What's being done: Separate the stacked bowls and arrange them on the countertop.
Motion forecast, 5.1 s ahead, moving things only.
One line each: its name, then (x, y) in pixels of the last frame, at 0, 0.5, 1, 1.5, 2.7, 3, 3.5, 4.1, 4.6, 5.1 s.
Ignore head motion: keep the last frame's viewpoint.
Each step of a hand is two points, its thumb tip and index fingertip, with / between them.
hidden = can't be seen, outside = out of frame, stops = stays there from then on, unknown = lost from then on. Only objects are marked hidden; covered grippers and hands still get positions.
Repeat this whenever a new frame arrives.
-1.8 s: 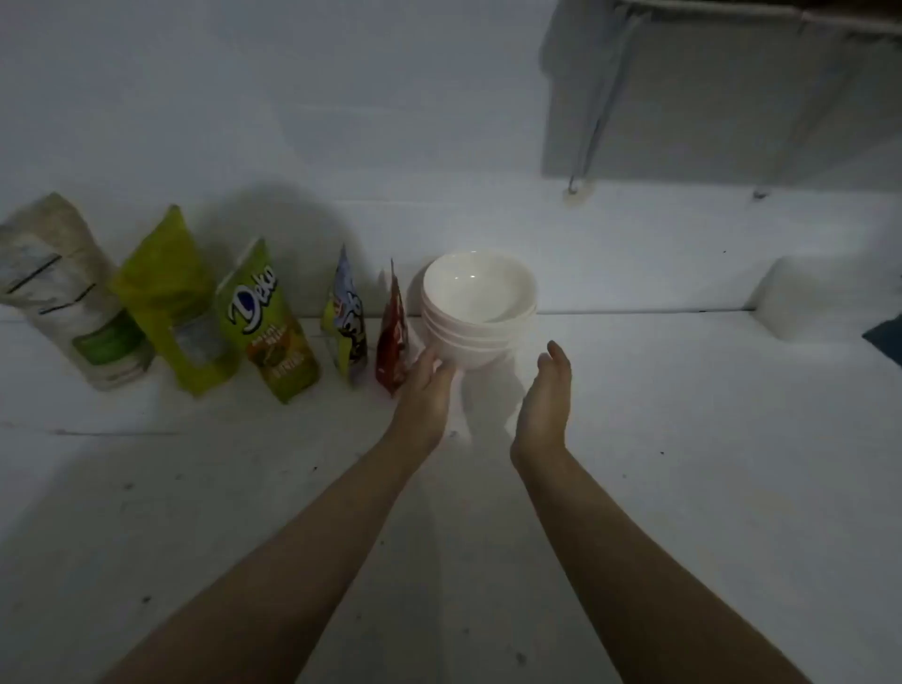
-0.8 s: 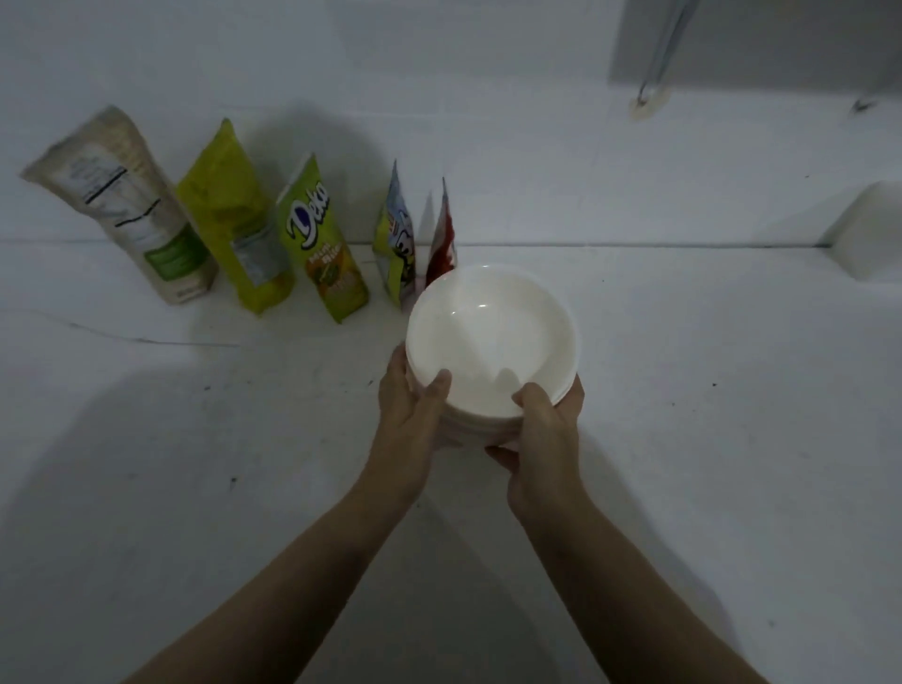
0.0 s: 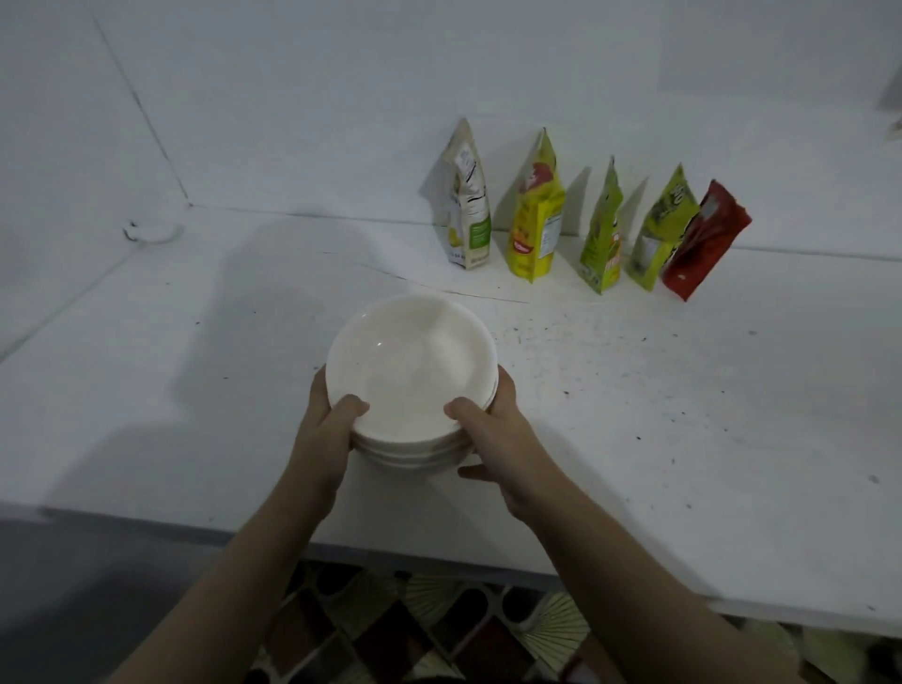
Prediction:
small shallow white bowl: (411, 368) (410, 361) (410, 355) (434, 302) (822, 337) (835, 341) stops
small shallow white bowl: hidden hidden hidden hidden (671, 334) (680, 348) (651, 354) (670, 279) (670, 324) (681, 325)
small shallow white bowl: hidden hidden hidden hidden hidden hidden hidden (607, 342) (598, 364) (628, 387)
left hand: (364, 402)/(353, 359) (354, 379)/(350, 342) (352, 370)/(355, 340) (350, 310)/(348, 274) (663, 313)/(652, 307) (680, 326)/(656, 321) (668, 334)/(627, 333) (569, 319)/(555, 321) (547, 342)/(552, 348) (575, 357)/(570, 352)
right hand: (450, 404)/(477, 361) (466, 374)/(457, 330) (474, 333)/(455, 285) (500, 293)/(520, 217) (873, 369)/(887, 356) (888, 378)/(886, 383) (735, 364)/(727, 331) (752, 310)/(754, 301) (714, 352)/(728, 344) (717, 364)/(705, 386)

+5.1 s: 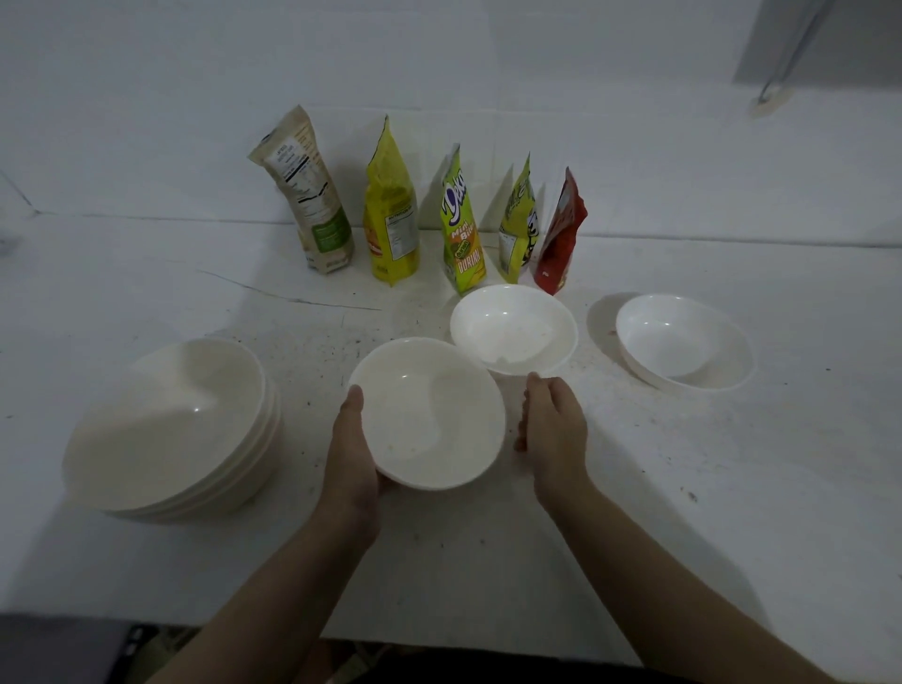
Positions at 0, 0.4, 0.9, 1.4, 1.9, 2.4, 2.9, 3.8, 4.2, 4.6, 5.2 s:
small shallow white bowl: (427, 412) (398, 338) (305, 197) (337, 297) (357, 313) (343, 310) stops
small shallow white bowl: hidden hidden (122, 230) (211, 300) (220, 304) stops
large deep white bowl: (166, 424) (166, 424) (166, 424) (166, 424) (166, 424) (166, 424) (195, 423) (265, 465) (264, 468) (257, 423) (174, 373)
large deep white bowl: hidden hidden hidden hidden hidden hidden hidden (270, 470) (262, 478) (258, 417) (195, 370)
large deep white bowl: hidden hidden hidden hidden hidden hidden hidden (256, 464) (247, 478) (242, 432) (232, 420)
left hand: (352, 386)/(371, 375) (316, 327)/(321, 316) outside/(41, 214) (137, 288)/(151, 303) (172, 309)/(177, 308) (143, 352)/(151, 340) (131, 394)/(151, 398) (260, 424)/(286, 353) (279, 432)/(277, 367) (216, 376)/(231, 347) (171, 387)/(194, 361)
right hand: (534, 378)/(524, 403) (476, 308)/(473, 302) (357, 243)/(352, 209) (352, 339)/(382, 320) (362, 346)/(400, 340) (351, 360)/(360, 364) (290, 392)/(285, 385) (294, 361)/(292, 393) (285, 380)/(264, 408) (297, 368)/(268, 375) (229, 350)/(194, 330)

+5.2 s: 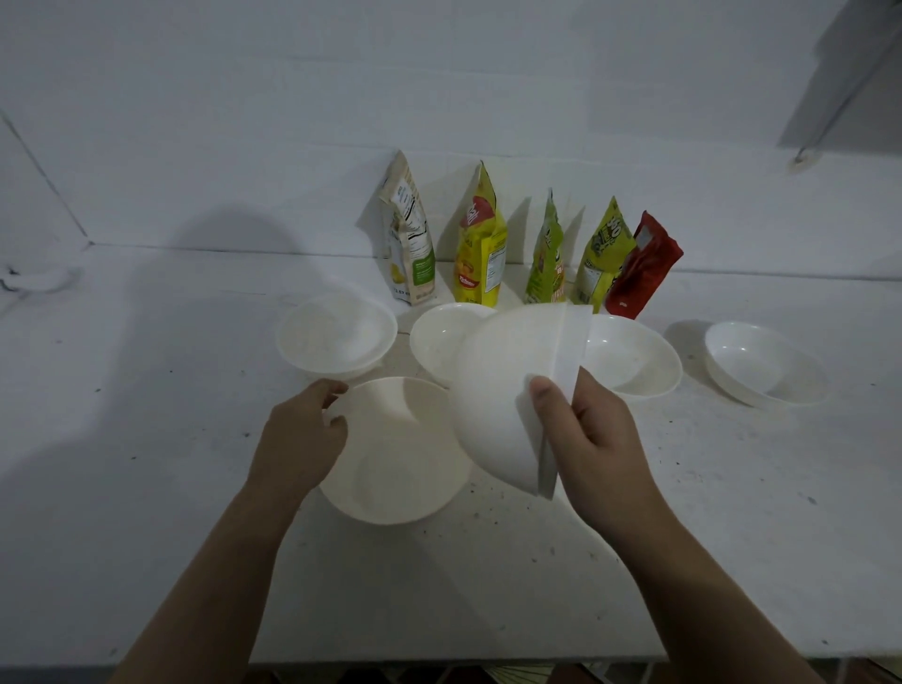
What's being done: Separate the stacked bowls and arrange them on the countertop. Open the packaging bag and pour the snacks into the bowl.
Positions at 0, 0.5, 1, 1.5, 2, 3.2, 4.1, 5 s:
large deep white bowl: (543, 399) (558, 384) (622, 367) (759, 383) (754, 430) (744, 428) stops
large deep white bowl: (510, 398) (510, 390) (577, 376) (625, 419) (600, 433) (593, 445) stops
jackfruit chips bag: (409, 230) (409, 230) (409, 230) (409, 230) (409, 230) (409, 230) (409, 230) (394, 216)
left hand: (338, 418)/(352, 392) (495, 414)/(483, 333) (589, 440)/(568, 322) (570, 390)/(551, 370) (529, 407)/(530, 397) (530, 444)/(532, 400) (323, 207)/(341, 190) (280, 176)/(291, 168)
right hand: (538, 379)/(510, 360) (526, 370)/(501, 359) (597, 370)/(560, 375) (735, 376)/(721, 404) (737, 457)/(729, 473) (661, 460)/(646, 457) (425, 184)/(428, 194) (413, 187)/(414, 200)

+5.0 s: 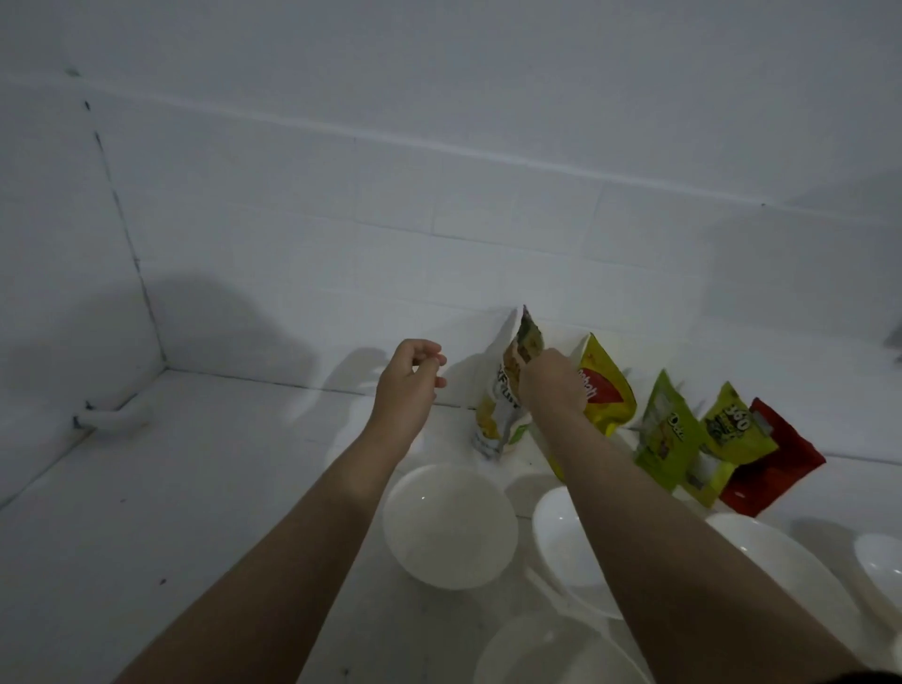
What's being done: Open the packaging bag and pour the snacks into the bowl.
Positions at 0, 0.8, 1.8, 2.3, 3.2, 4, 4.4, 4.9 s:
jackfruit chips bag: (507, 384) (475, 458) outside (275, 675) (275, 675) (273, 668) (281, 632) (318, 560)
left hand: (429, 357)/(442, 351) (387, 489)/(410, 481) (294, 589)/(321, 631) (302, 530)/(329, 560) (278, 564)/(317, 594) (279, 569)/(295, 617) (222, 543)/(193, 603) (260, 564)/(279, 592)
right hand: (542, 365)/(536, 374) (579, 433)/(545, 459) (348, 620)/(302, 604) (291, 587)/(271, 555) (276, 563)/(290, 601) (297, 589)/(307, 620) (357, 574)/(363, 613) (310, 563)/(322, 607)

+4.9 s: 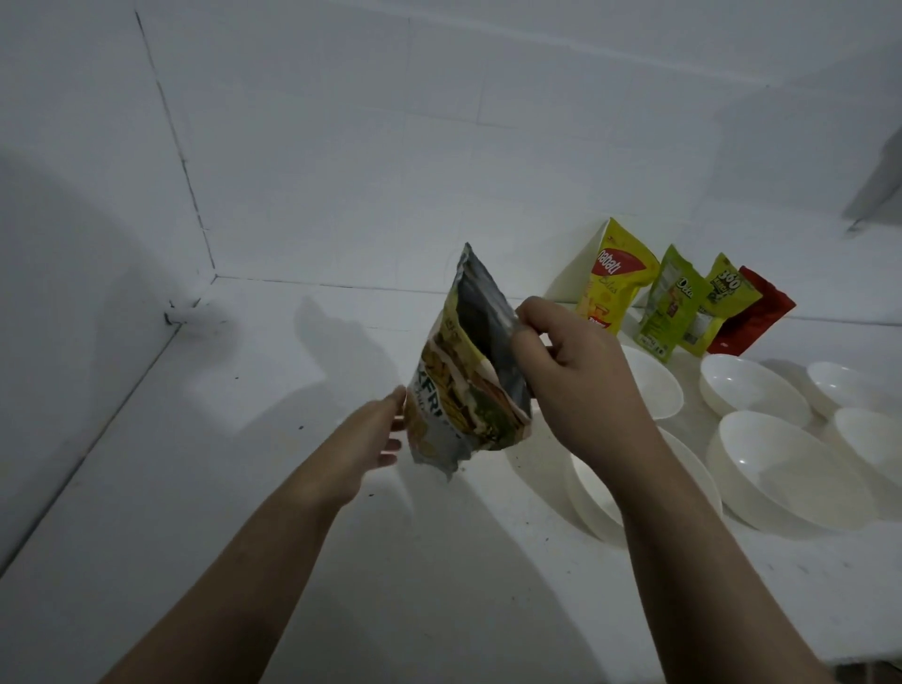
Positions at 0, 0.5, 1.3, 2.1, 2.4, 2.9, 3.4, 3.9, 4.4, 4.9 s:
jackfruit chips bag: (462, 369) (429, 376) (418, 373) (469, 315) (454, 318) (447, 315) (449, 316) (445, 313) (444, 314) (440, 306)
left hand: (403, 388)/(417, 409) (370, 408)/(403, 400) (339, 375)/(366, 381) (373, 312)/(381, 318) (357, 301)/(373, 310) (361, 282)/(374, 297) (362, 278)/(376, 296) (357, 274)/(371, 290) (352, 275)/(373, 291) (344, 267)/(366, 284)
right hand: (518, 325)/(525, 354) (489, 326)/(506, 363) (436, 373)/(452, 386) (542, 260)/(529, 255) (526, 266)/(515, 281) (522, 290)/(517, 294) (525, 295)/(520, 298) (522, 291)/(516, 295) (519, 285)/(517, 291) (519, 275)/(517, 282)

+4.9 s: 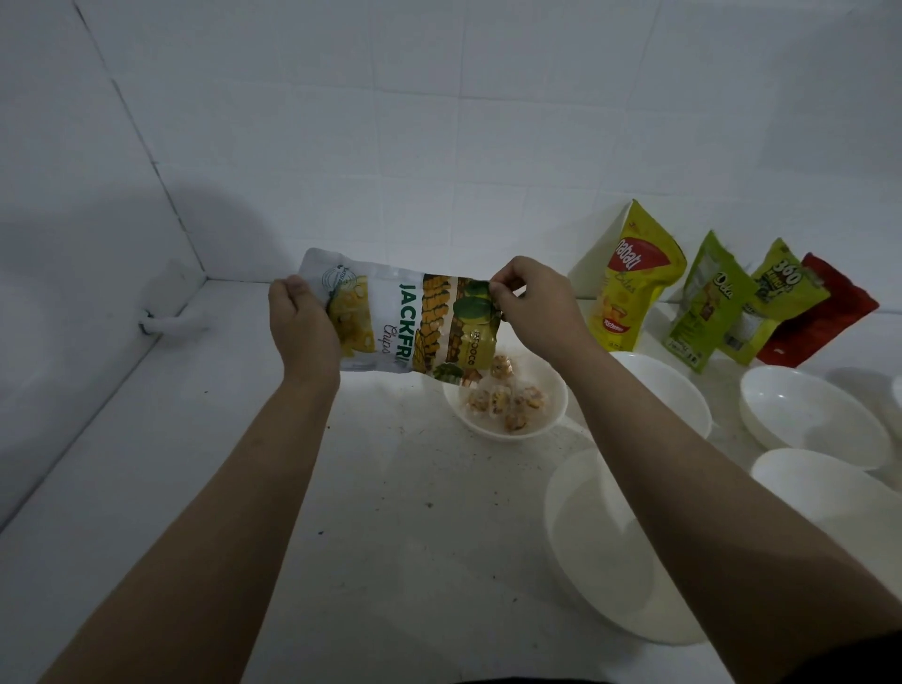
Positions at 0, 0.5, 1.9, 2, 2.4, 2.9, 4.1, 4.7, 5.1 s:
jackfruit chips bag: (400, 320) (397, 324) (594, 346) (596, 348) (596, 343) (605, 338) (610, 321) (615, 321) (620, 321)
left hand: (289, 279)/(314, 298) (285, 283)/(310, 300) (488, 304)/(509, 328) (491, 309)/(512, 333) (500, 294)/(525, 316) (511, 285)/(537, 307) (521, 258)/(546, 284) (526, 255)/(548, 284) (536, 253)/(555, 283)
right hand: (496, 281)/(494, 290) (493, 288)/(489, 296) (711, 302)/(688, 298) (706, 309)/(685, 309) (687, 318)/(668, 330) (694, 305)/(674, 319) (700, 300)/(677, 310) (708, 300)/(687, 309) (710, 299)/(693, 299)

